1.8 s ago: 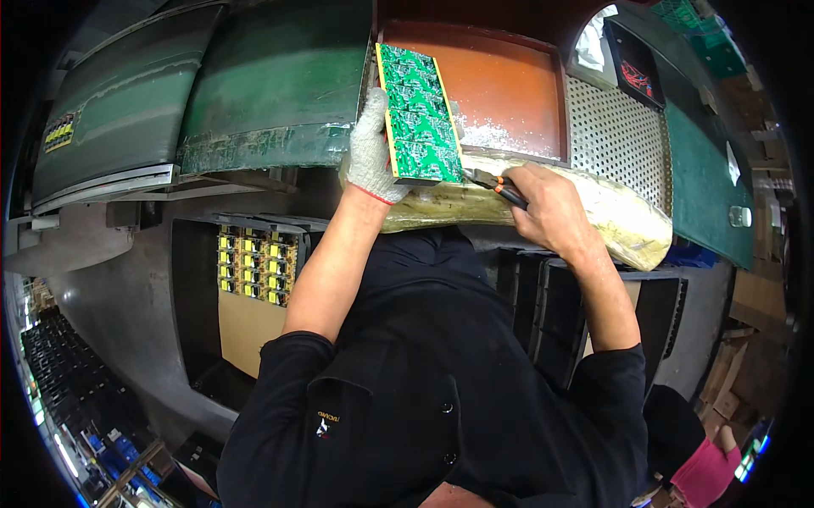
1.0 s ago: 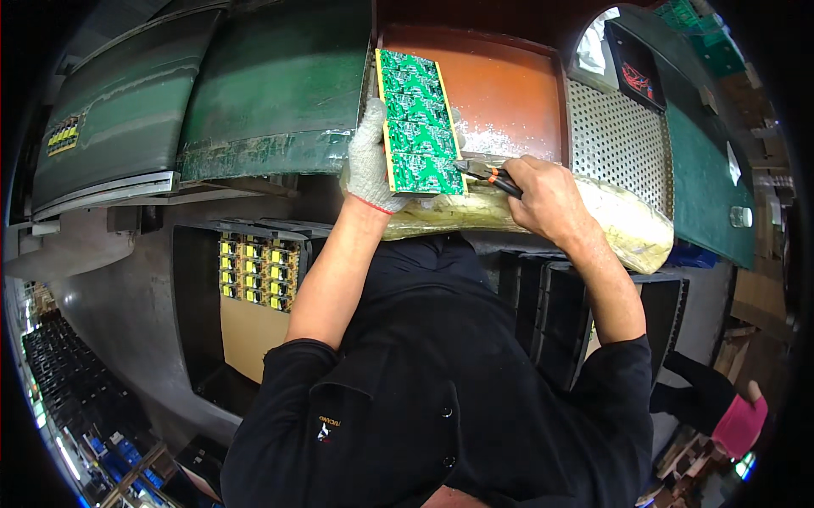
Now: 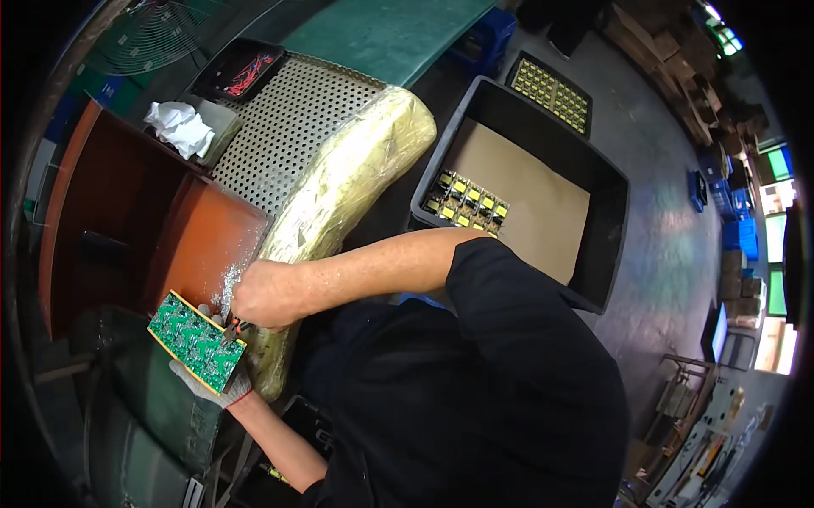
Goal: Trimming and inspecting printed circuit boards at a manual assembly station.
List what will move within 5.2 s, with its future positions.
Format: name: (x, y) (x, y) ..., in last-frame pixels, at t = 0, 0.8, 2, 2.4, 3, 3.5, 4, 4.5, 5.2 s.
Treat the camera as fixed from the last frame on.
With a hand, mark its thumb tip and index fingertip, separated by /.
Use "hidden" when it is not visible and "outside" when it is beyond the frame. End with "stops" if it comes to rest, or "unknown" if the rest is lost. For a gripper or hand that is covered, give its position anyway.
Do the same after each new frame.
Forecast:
cutting pliers with orange and black handles: (233, 330) (244, 342) (245, 302) (248, 306) (245, 303) (236, 299) (242, 321) (235, 322) (234, 329)
left hand: (175, 361)/(182, 313) (180, 372)/(188, 320) (180, 370)/(183, 323) (181, 368)/(184, 324) (182, 367)/(185, 323) (183, 366)/(184, 326) (184, 367)/(184, 328) (188, 371)/(186, 331) (192, 375)/(182, 349)
right hand: (268, 315)/(263, 307) (272, 325)/(269, 317) (265, 284)/(242, 284) (268, 289)/(255, 285) (263, 284)/(244, 286) (254, 282)/(234, 282) (256, 306)/(236, 304) (254, 307)/(231, 305) (255, 317)/(239, 310)

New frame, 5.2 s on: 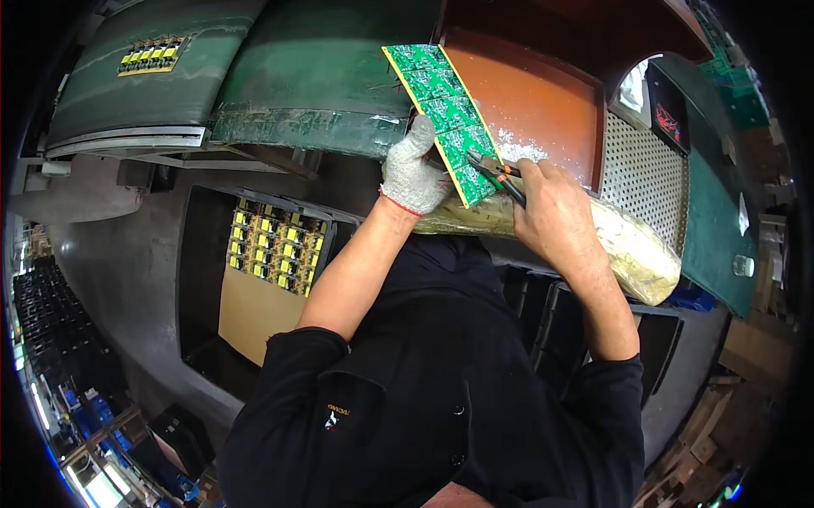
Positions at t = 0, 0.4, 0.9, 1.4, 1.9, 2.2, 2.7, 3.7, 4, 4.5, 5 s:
green circuit board panel with yellow edges: (450, 119) (448, 121) (464, 125) (466, 123) (466, 124) (466, 124) (466, 121) (455, 138) stops
cutting pliers with orange and black handles: (500, 173) (498, 179) (497, 172) (488, 172) (492, 167) (495, 159) (487, 153) (517, 160) (516, 162) (516, 165) (516, 158)
left hand: (422, 119)/(445, 99) (418, 116)/(446, 100) (427, 108)/(461, 100) (439, 113)/(459, 96) unknown
right hand: (527, 202)/(531, 182) (525, 207)/(528, 189) (526, 190)/(518, 164) (518, 191)/(514, 166) (521, 191)/(515, 162) (521, 182)/(518, 159) (518, 170)/(508, 139) (539, 180)/(532, 152) (541, 189)/(533, 162) (544, 191)/(536, 162) (544, 181)/(536, 152)

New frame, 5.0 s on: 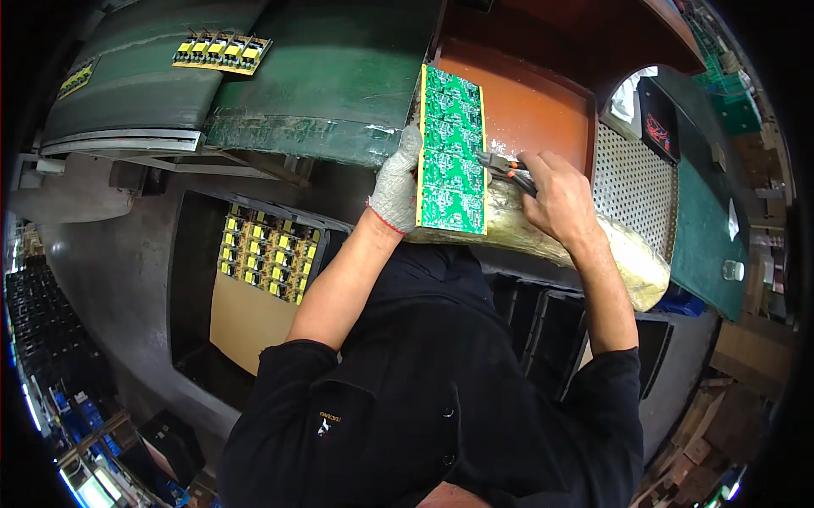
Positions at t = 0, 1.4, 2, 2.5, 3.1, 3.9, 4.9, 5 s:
cutting pliers with orange and black handles: (509, 169) (514, 174) (484, 163) (483, 168) (483, 160) (482, 156) (478, 144) (478, 143)
left hand: (413, 130)/(452, 121) (414, 132)/(450, 125) (415, 136)/(449, 125) (421, 144)/(444, 128) (419, 134)/(452, 126) (428, 136)/(457, 126) (434, 140)/(461, 131) (434, 141)/(462, 132)
right hand: (535, 191)/(528, 163) (529, 201)/(523, 177) (511, 188)/(509, 159) (509, 196)/(512, 173) (512, 180)/(513, 162) (509, 178)/(503, 154) (503, 168)/(499, 148) (502, 164)/(498, 143)

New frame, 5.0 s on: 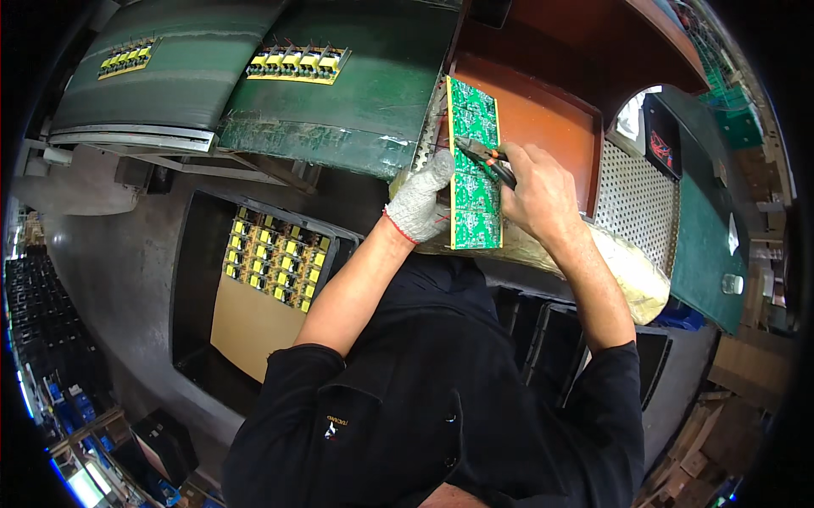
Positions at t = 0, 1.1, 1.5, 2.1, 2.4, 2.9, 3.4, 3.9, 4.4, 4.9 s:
cutting pliers with orange and black handles: (490, 159) (518, 168) (523, 165) (516, 172) (513, 173) (522, 152) (518, 150) (528, 147) stops
left hand: (449, 155)/(474, 147) (433, 149)/(463, 148) (435, 154)/(460, 148) (436, 153)/(460, 146) (433, 150)/(459, 144) (430, 156)/(455, 152) (434, 159)/(462, 154) (431, 159)/(457, 155) stops
right hand: (512, 179)/(509, 159) (542, 191)/(537, 165) (544, 192)/(540, 164) (538, 193)/(538, 174) (537, 194)/(534, 173) (540, 175)/(542, 162) (541, 172)/(540, 153) (545, 171)/(545, 151) (546, 170)/(543, 142) (548, 161)/(547, 138)

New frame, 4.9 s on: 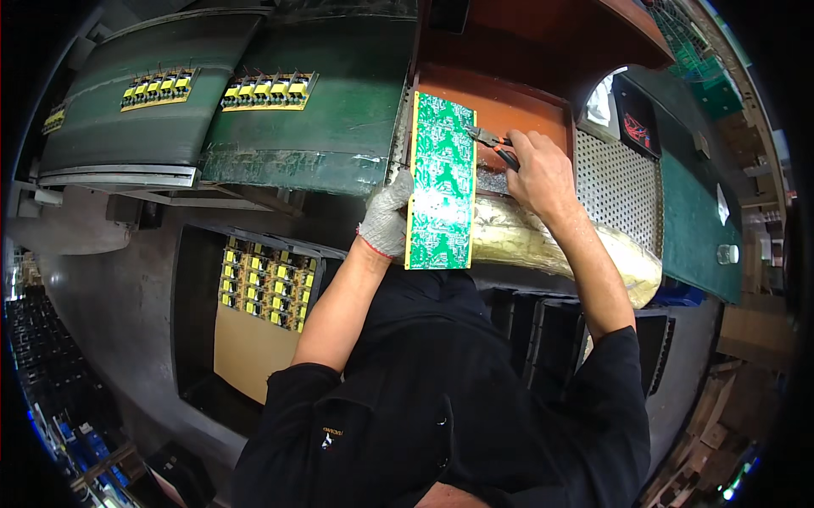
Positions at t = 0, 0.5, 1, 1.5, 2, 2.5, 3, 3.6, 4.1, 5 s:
cutting pliers with orange and black handles: (496, 145) (502, 132) (496, 133) (476, 159) (464, 167) (468, 160) (466, 160) (472, 155) (468, 151) (464, 148)
left hand: (398, 175)/(432, 168) (401, 179)/(427, 171) (411, 174)/(433, 164) (414, 171)/(436, 160) (428, 174)/(442, 152) (418, 179)/(440, 158) (420, 177)/(441, 163) (426, 179)/(446, 167) (420, 182)/(446, 163) (428, 183)/(447, 169)
right hand: (519, 160)/(515, 137) (521, 151)/(523, 142) (511, 154)/(509, 137) (499, 176)/(493, 150) (490, 192)/(487, 169) (491, 176)/(485, 151) (489, 173)/(483, 146) (491, 172)/(487, 151) (492, 166)/(483, 136) (488, 165)/(482, 137)

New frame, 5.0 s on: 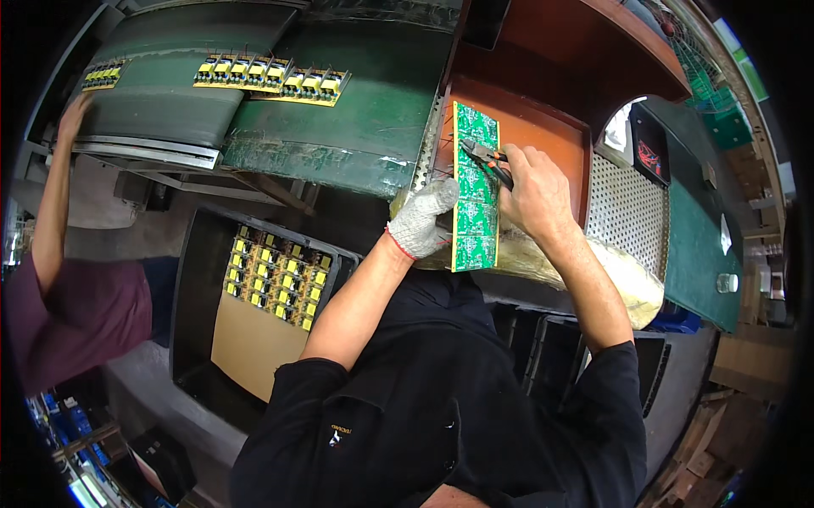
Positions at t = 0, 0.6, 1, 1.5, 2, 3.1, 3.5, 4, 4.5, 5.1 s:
green circuit board panel with yellow edges: (477, 184) (478, 186) (475, 186) (475, 185) (473, 183) (477, 189) (477, 189) (450, 194) (446, 201) (434, 181)
cutting pliers with orange and black handles: (491, 160) (493, 155) (504, 149) (494, 154) (485, 157) (500, 150) (495, 150) (545, 143) (555, 148) (516, 185)
left hand: (454, 190)/(472, 179) (458, 194)/(473, 181) (458, 196)/(477, 177) (460, 198)/(475, 170) (467, 197)/(474, 164) (460, 195)/(477, 174) (457, 197)/(477, 174) (409, 176)/(443, 165) (408, 170)/(424, 174) (391, 149)/(429, 146)
right hand: (512, 178)/(508, 151) (512, 180)/(511, 156) (512, 180)/(515, 165) (509, 176)/(516, 157) (500, 182)/(507, 167) (511, 168)/(516, 148) (511, 168)/(513, 150) (550, 160)/(550, 144) (552, 159)/(556, 148) (518, 198)/(521, 170)

